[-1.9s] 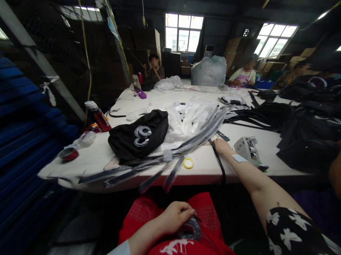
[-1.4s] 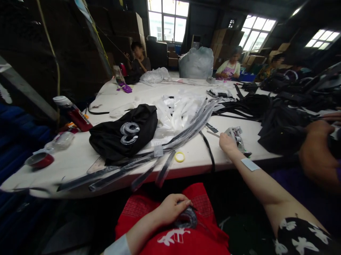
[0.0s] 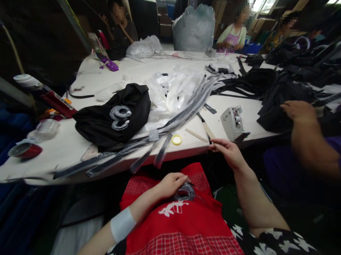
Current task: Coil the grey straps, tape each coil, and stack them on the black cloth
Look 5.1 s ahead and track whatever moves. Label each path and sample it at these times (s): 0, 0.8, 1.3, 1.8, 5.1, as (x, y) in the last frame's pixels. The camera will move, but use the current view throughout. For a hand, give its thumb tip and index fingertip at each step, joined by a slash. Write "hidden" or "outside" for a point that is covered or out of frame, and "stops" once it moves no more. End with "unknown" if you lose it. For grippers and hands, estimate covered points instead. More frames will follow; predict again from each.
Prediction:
white paper strip: (208, 131) (188, 191) (186, 187) (190, 185) hidden
left hand: (189, 176)/(190, 183) (185, 175)/(188, 181) (187, 179)/(189, 185) (189, 189)/(190, 193) unknown
right hand: (214, 145)/(210, 138) (197, 195)/(196, 194) (190, 191)/(190, 192) (187, 177)/(187, 186) (227, 145)/(231, 150)

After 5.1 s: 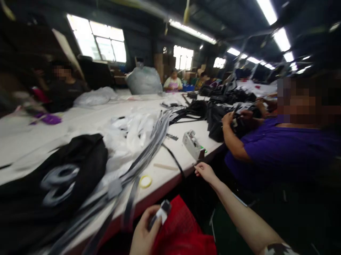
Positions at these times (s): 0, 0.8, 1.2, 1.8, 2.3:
grey strap in clear sleeve: hidden (150, 209) (143, 213) (62, 186) (67, 175)
white paper strip: hidden (150, 209) (144, 215) hidden hidden
right hand: (192, 165)/(196, 169) (151, 213)/(160, 214) (145, 223)/(149, 221) (148, 217)/(158, 220) (164, 212)/(170, 216)

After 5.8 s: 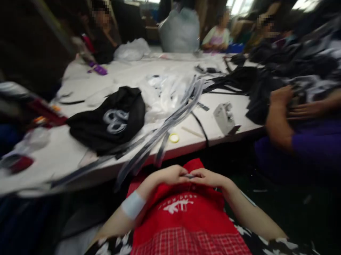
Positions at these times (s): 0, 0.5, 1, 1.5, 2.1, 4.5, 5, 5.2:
grey strap in clear sleeve: (190, 176) (179, 177) (179, 154) (201, 158) (208, 158) hidden hidden hidden
right hand: (191, 180)/(190, 182) (191, 179)/(196, 185) (185, 176)/(185, 183) (206, 161)/(203, 153) (217, 165)/(213, 163) unknown

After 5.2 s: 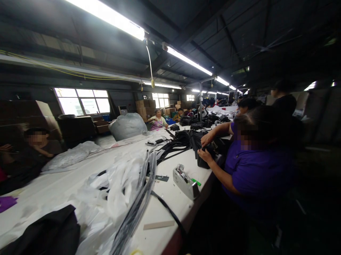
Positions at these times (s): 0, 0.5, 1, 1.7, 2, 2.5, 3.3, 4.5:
white paper strip: hidden hidden hidden (154, 228) (154, 227) (154, 227) (157, 199) outside

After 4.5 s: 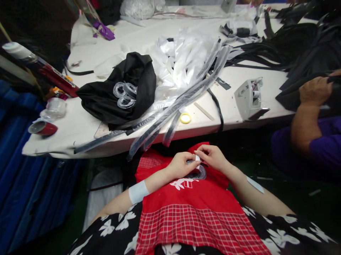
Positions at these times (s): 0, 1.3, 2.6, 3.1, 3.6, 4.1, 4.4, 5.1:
grey strap in clear sleeve: (196, 170) (195, 170) hidden (193, 144) (190, 144) (185, 142) (113, 87) (118, 97)
white paper strip: (198, 159) (194, 163) hidden (195, 143) (190, 145) (186, 142) (116, 91) hidden
right hand: (196, 150)/(198, 157) (200, 163)/(196, 163) (261, 121)/(258, 126) (201, 147)/(200, 151) (192, 153)/(193, 157) (186, 147)/(184, 149) (191, 147)/(189, 147) (200, 148)/(198, 151)

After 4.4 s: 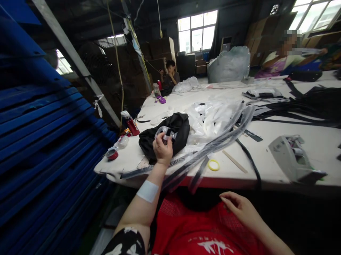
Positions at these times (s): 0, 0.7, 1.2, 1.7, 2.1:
grey strap in clear sleeve: hidden (201, 153) outside outside (235, 227)
left hand: (170, 141)/(166, 136) (196, 162)/(194, 159) (217, 242)/(217, 239) (222, 230)/(214, 235) (242, 240)/(234, 236)
right hand: (221, 199)/(218, 200) (232, 205)/(230, 209) unknown

